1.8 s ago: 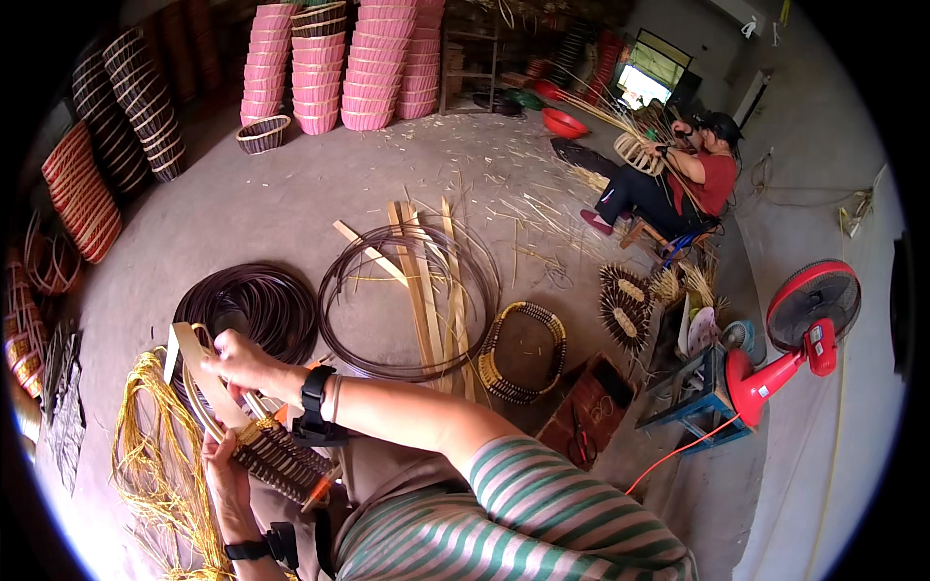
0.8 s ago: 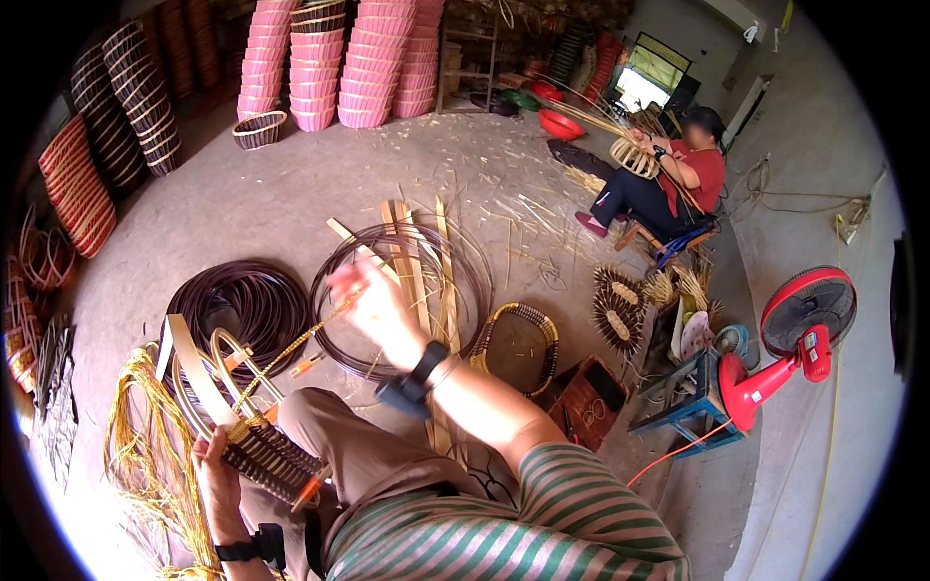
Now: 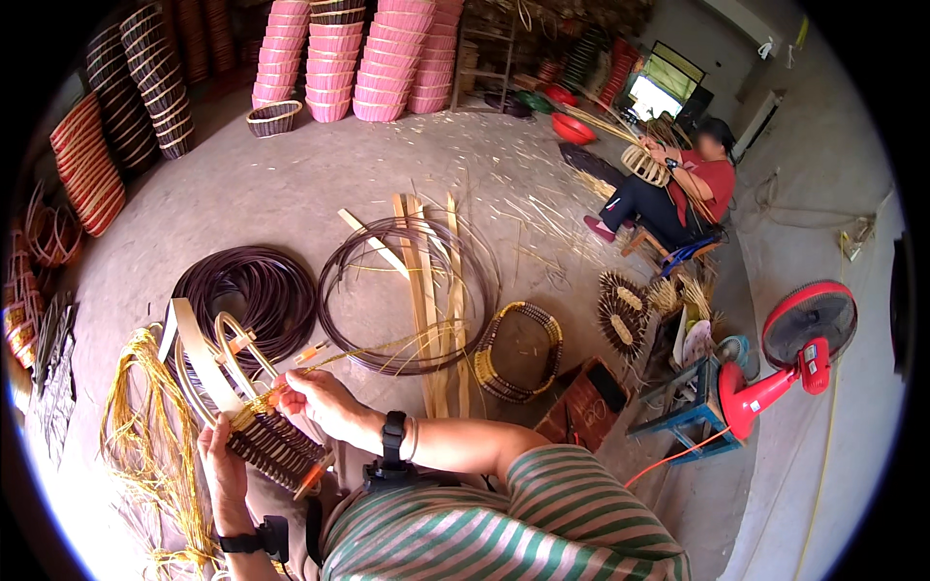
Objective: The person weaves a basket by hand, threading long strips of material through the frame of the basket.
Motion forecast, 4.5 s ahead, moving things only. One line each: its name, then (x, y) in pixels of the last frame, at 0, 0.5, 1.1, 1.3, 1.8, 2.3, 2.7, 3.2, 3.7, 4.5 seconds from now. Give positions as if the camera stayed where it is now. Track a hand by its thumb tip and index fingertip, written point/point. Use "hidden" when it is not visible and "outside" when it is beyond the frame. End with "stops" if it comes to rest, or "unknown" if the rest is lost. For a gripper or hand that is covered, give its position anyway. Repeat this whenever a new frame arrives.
partly woven basket with wooden hoops: (253, 415) (251, 419) (249, 418) (245, 419) (252, 416) (250, 411) (247, 423) (243, 422) (239, 433) (242, 426)
gold weaving strand: (312, 363) (300, 377) (258, 331) (264, 341) (257, 371) (250, 382) (235, 368) (221, 403) (195, 494) (201, 471)
left hand: (219, 417)/(229, 415) (228, 416)/(238, 407) (231, 417)/(244, 410) (228, 424)/(237, 411) (234, 426)/(251, 401) (232, 423)/(240, 406) (234, 420)/(238, 393) (203, 394)/(222, 386) unknown
right hand: (289, 373)/(275, 388) (311, 354)/(296, 371) (231, 375)/(233, 389) (228, 374)/(228, 391) (247, 343)/(234, 357) (234, 380)/(242, 367) (241, 383)/(252, 384) (231, 411)/(230, 412) (228, 426)/(230, 424) (227, 402)/(226, 402)

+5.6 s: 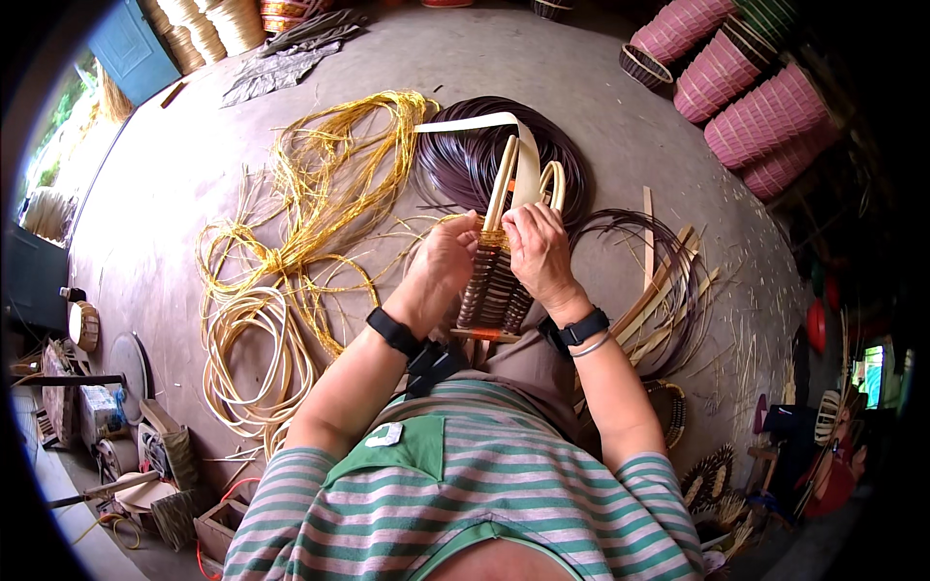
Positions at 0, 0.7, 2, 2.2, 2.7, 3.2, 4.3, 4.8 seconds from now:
partly woven basket with wooden hoops: (504, 250) (499, 244) (531, 247) (496, 245) (505, 245) (518, 255) (506, 250) (500, 246)
gold weaving strand: (433, 221) (383, 229) (404, 164) (329, 229) (319, 223) (372, 194) (343, 201) (364, 254)
left hand: (475, 214)/(478, 216) (299, 216)/(300, 219) (307, 145)/(309, 138) (233, 223)/(239, 221) (193, 219)/(197, 217) (244, 144)/(251, 126) (228, 209)/(225, 205) (139, 220)/(138, 229)
right hand: (507, 223)/(512, 223) (492, 236)/(490, 236) (497, 228)/(497, 226) (476, 235)/(478, 235) (489, 233)/(490, 229) (486, 230)/(487, 229) (499, 229)/(502, 231) (502, 231)/(498, 231)

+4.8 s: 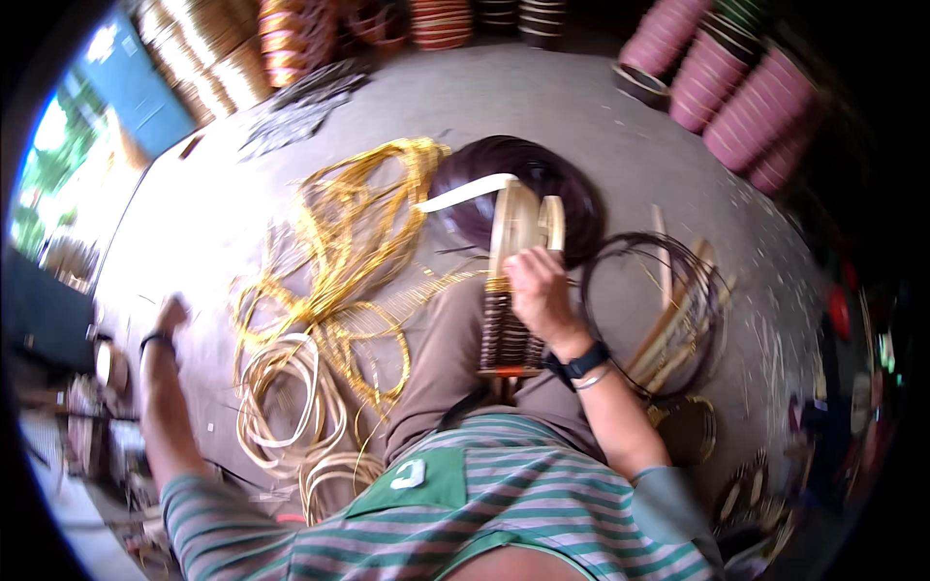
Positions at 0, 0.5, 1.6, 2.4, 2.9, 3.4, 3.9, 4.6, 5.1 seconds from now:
partly woven basket with wooden hoops: (517, 283) (514, 277) (510, 292) (520, 288) (521, 287) (529, 288) stops
gold weaving strand: (392, 298) (389, 232) (417, 299) (454, 261) (455, 260) (458, 259) (449, 264) (600, 215) (532, 174)
left hand: (173, 267)/(172, 275) (126, 191)/(131, 199) (331, 259)/(334, 255) (489, 265)/(499, 261) (491, 278)/(499, 274) (506, 266)/(503, 259) (522, 277)/(512, 261) (523, 257)/(521, 260) (521, 255)/(512, 254)
right hand: (518, 269)/(514, 269) (515, 262)/(521, 267) (509, 262)/(512, 265) (578, 256)/(558, 267) (562, 271)/(544, 280) (550, 239)/(547, 234) (481, 267)/(483, 258) (607, 246)/(598, 247) (541, 190)/(563, 188)

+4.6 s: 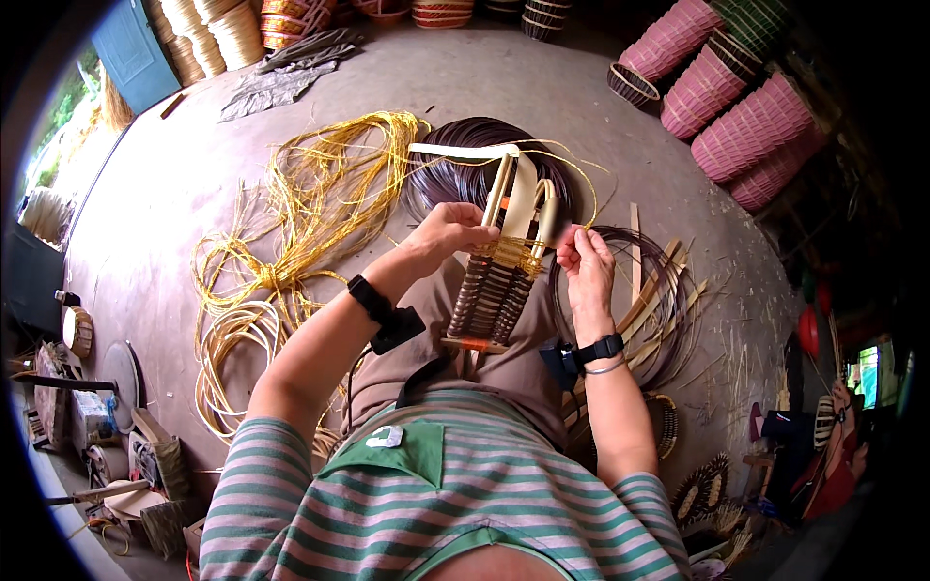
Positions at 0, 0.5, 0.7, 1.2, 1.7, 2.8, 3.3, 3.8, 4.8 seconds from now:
gold weaving strand: (578, 196) (512, 150) (532, 146) (552, 201) (593, 242) (561, 228) (534, 233) (534, 236) (391, 220)
left hand: (496, 230)/(493, 233) (493, 228)/(484, 227) (491, 228)/(487, 223) (496, 231)/(502, 229) (489, 231)/(497, 235) (497, 233)/(509, 241) (496, 233)/(514, 237) (493, 242)/(516, 247) (209, 178)/(212, 191)
right hand: (582, 228)/(573, 228) (520, 166)/(542, 169) (554, 141)/(535, 160) (571, 162)/(559, 172) (743, 306)/(724, 298) (523, 229)/(504, 233) (543, 198)/(533, 204) (533, 218)/(542, 227) (497, 233)/(500, 237)

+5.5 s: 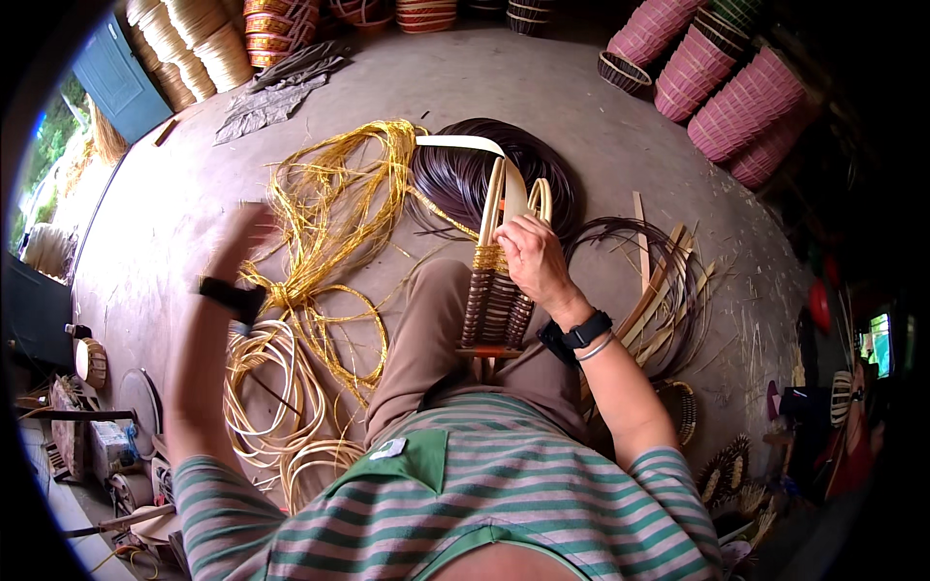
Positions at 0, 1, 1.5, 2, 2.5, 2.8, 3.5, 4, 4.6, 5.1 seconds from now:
gold weaving strand: (436, 211) (422, 238) (404, 233) (497, 228) (524, 205) (503, 162) (540, 178) (579, 253) (540, 230) (547, 262)
left hand: (255, 217)/(262, 215) (452, 244)/(470, 241) (479, 243)/(472, 235) (482, 254)/(468, 222) (495, 236)/(485, 233) (485, 233)/(477, 231) (490, 233)/(496, 227) (494, 236)/(500, 239) (486, 235)/(494, 236) (491, 241)/(501, 243)
right hand: (504, 236)/(504, 237) (528, 237)/(508, 244) (544, 237)/(548, 221) (552, 209)/(533, 206) (543, 167)/(532, 170) (517, 168)/(528, 166) (571, 144)/(557, 151) (804, 311)/(793, 315) (576, 222)/(552, 227) (569, 260)/(561, 258)

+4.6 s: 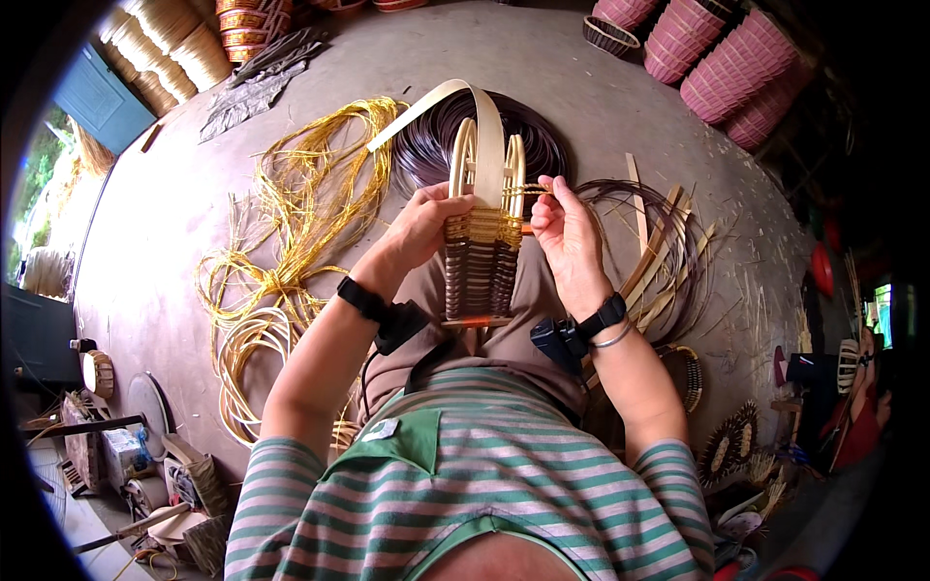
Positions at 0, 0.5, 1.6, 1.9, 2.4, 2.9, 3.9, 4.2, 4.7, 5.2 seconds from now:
gold weaving strand: (530, 190) (544, 225) (533, 187) (524, 198) (489, 177) (397, 204) (415, 214) (424, 208) (436, 208) (404, 209)
left hand: (472, 196)/(482, 198) (477, 202)/(489, 204) (480, 210)/(508, 210) (479, 210)/(507, 209) (462, 153)/(504, 179) (208, 196)/(209, 197) (438, 207)/(461, 210) (434, 206)/(451, 205) (423, 203)/(439, 201) (417, 204)/(433, 204)
right hand: (568, 181)/(543, 186) (567, 222)/(558, 221) (554, 146)/(527, 159) (531, 178)/(539, 187) (502, 194)/(498, 194) (488, 202)/(494, 207) (473, 202)/(475, 205) (459, 204)/(466, 203) (472, 200)/(479, 195) (496, 209)/(494, 210)

